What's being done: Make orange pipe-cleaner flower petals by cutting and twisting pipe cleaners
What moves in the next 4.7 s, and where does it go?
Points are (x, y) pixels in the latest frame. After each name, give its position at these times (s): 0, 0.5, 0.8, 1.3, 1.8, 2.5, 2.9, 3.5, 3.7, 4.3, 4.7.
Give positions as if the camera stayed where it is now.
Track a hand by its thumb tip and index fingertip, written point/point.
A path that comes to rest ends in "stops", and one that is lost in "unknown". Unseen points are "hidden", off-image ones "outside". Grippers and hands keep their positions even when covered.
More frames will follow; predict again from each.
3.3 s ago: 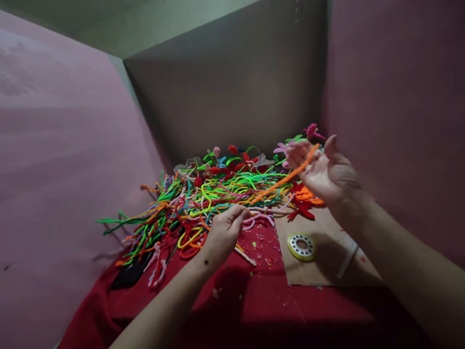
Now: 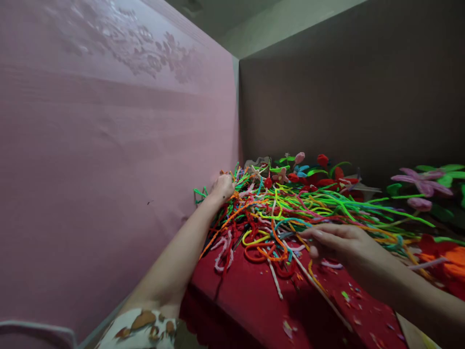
orange pipe cleaner: hidden hidden (248, 150) (251, 159) (258, 160) (265, 181) (314, 201) (351, 239) (354, 239) (443, 268) (430, 267)
bunch of multicolored pipe cleaners: (280, 206) (263, 199) (258, 193) (266, 197) (273, 197) (276, 207) stops
left hand: (238, 181)/(236, 177) (233, 181)/(232, 180) (234, 189)/(235, 180) (238, 189)/(239, 183) (238, 188)/(240, 183) (296, 193)/(309, 189) (299, 191)/(303, 194) (325, 220)/(325, 222) (332, 225)/(324, 223) (371, 249)/(357, 250) (362, 254)/(349, 256)
right hand: (310, 233)/(301, 238) (251, 186)/(253, 190) (252, 146)/(255, 153) (252, 147)/(256, 154) (283, 124)/(283, 118) (358, 130)/(366, 120) (446, 201)/(426, 201) (424, 225)/(437, 231) (428, 224)/(443, 227) (384, 255)/(377, 262) (385, 264)/(378, 266)

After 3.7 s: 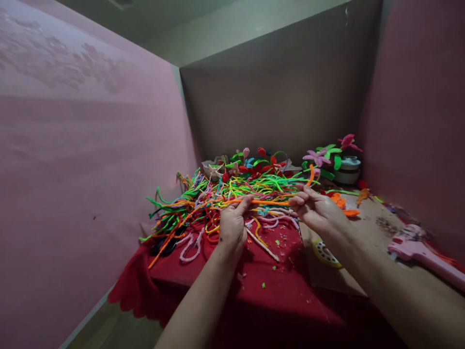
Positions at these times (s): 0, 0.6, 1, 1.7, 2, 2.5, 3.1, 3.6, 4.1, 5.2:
orange pipe cleaner: (269, 203) (305, 205) (302, 207) (313, 213) (315, 213) (313, 214) (312, 214) (311, 215) (318, 214) (313, 210)
scissors with red and yellow handles: (216, 231) (216, 231) (216, 231) (216, 231) (216, 231) (216, 231) (228, 220) (239, 205) (260, 241) (262, 243)
left hand: (252, 197)/(251, 197) (275, 206)/(271, 210) (273, 211)/(270, 215) (221, 231)/(224, 227) (226, 228)/(224, 234) (194, 200)/(195, 196) (216, 228)/(216, 230) (240, 220)/(235, 220) (244, 256)/(250, 256) (245, 254)/(251, 256)
right hand: (303, 183)/(307, 183) (282, 207)/(280, 213) (284, 213)/(282, 215) (287, 216)/(286, 220) (287, 217)/(286, 224) (285, 217)/(287, 226) (283, 219)/(285, 226) (285, 217)/(283, 224) (288, 215)/(287, 222) (285, 218)/(285, 224)

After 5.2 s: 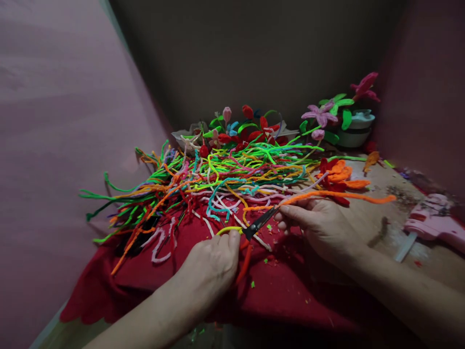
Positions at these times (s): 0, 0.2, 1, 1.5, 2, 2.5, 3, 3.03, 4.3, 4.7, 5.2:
scissors with red and yellow handles: (248, 233) (249, 233) (252, 233) (250, 231) (248, 230) (250, 234) (249, 237) (249, 237) (254, 232) (235, 188) (247, 195)
left hand: (227, 252)/(236, 250) (228, 251)/(235, 252) (228, 251)/(235, 254) (228, 246)/(234, 246) (223, 243)/(230, 247) (224, 250)/(231, 248) (225, 254)/(232, 255) (225, 254)/(232, 254) (230, 255)/(239, 255) (268, 219)/(247, 205) (265, 213)/(257, 219)
right hand: (279, 206)/(279, 212) (280, 208)/(279, 213) (281, 207)/(280, 214) (280, 211)/(279, 215) (281, 206)/(281, 213) (280, 210)/(279, 214) (277, 212)/(279, 218) (277, 212)/(279, 218) (280, 212)/(282, 216) (280, 216)/(284, 222) (281, 219)/(279, 223)

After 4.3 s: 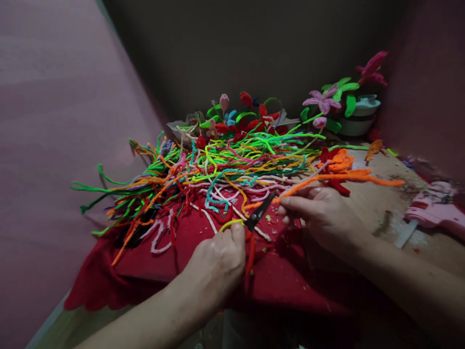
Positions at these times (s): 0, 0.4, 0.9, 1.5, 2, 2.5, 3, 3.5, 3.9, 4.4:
orange pipe cleaner: (320, 177) (316, 184) (318, 177) (321, 180) (323, 182) (329, 180) (323, 182) (327, 181) (301, 189) (307, 180)
scissors with red and yellow handles: (251, 223) (230, 177) (243, 185) (248, 231) (248, 229) (251, 228) (254, 225) (235, 204) (225, 186) (201, 187)
left hand: (228, 246)/(237, 245) (266, 209)/(244, 196) (262, 203)/(254, 210) (221, 246)/(229, 246) (224, 242)/(229, 245) (227, 242)/(233, 244) (235, 242)/(239, 245) (245, 226)/(238, 227) (264, 208)/(250, 202) (238, 208)/(223, 201)
right hand: (278, 202)/(280, 206) (278, 206)/(281, 213) (278, 209)/(277, 213) (282, 200)/(283, 207) (281, 203)/(283, 212) (282, 203)/(283, 209) (283, 201)/(286, 209) (279, 205)/(280, 213) (271, 210)/(269, 217) (296, 179)/(290, 185)

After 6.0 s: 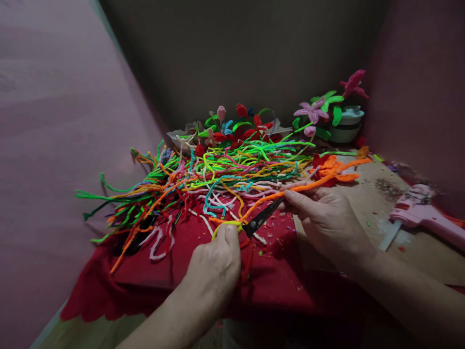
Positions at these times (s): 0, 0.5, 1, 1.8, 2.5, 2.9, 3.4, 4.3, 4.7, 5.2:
orange pipe cleaner: (293, 191) (296, 191) (295, 192) (296, 193) (293, 195) (293, 195) (294, 194) (290, 198) (243, 237) (240, 237)
scissors with red and yellow handles: (249, 229) (247, 226) (245, 227) (245, 227) (244, 229) (244, 230) (246, 229) (251, 196) (239, 192) (248, 205)
left hand: (226, 250)/(233, 248) (221, 242)/(230, 243) (220, 242)/(228, 242) (220, 242)/(226, 241) (218, 242)/(223, 244) (219, 244)/(224, 248) (223, 245)/(230, 248) (268, 223)/(251, 218) (258, 225)/(245, 224) (241, 230)/(241, 228)
right hand: (285, 190)/(282, 191) (284, 193)/(281, 196) (284, 194)/(281, 198) (282, 198)/(279, 198) (278, 202)/(278, 206) (277, 203)/(277, 206) (277, 203)/(278, 207) (272, 212)/(270, 217) (289, 186)/(289, 190) (293, 182)/(291, 186)

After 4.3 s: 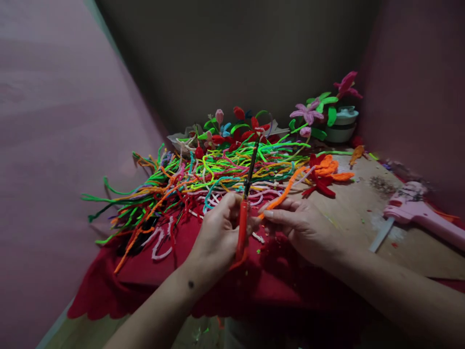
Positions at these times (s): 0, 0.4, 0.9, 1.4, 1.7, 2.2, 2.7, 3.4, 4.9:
orange pipe cleaner: (283, 197) (238, 235) (236, 235) (236, 230) (243, 239) (246, 239) (243, 242) (243, 246) (257, 265)
scissors with red and yellow handles: (246, 196) (234, 192) (244, 204) (244, 220) (244, 228) (245, 228) (241, 228) (239, 227) (245, 195)
left hand: (263, 221)/(247, 217) (253, 223)/(240, 222) (237, 229)/(238, 227) unknown
right hand: (266, 211)/(264, 215) (282, 185)/(282, 189) (286, 181)/(284, 185) (279, 188)/(279, 186) (280, 188)/(278, 190) (279, 190)/(278, 193) (278, 192)/(276, 196) (275, 195)/(276, 202) (271, 203)/(272, 207)

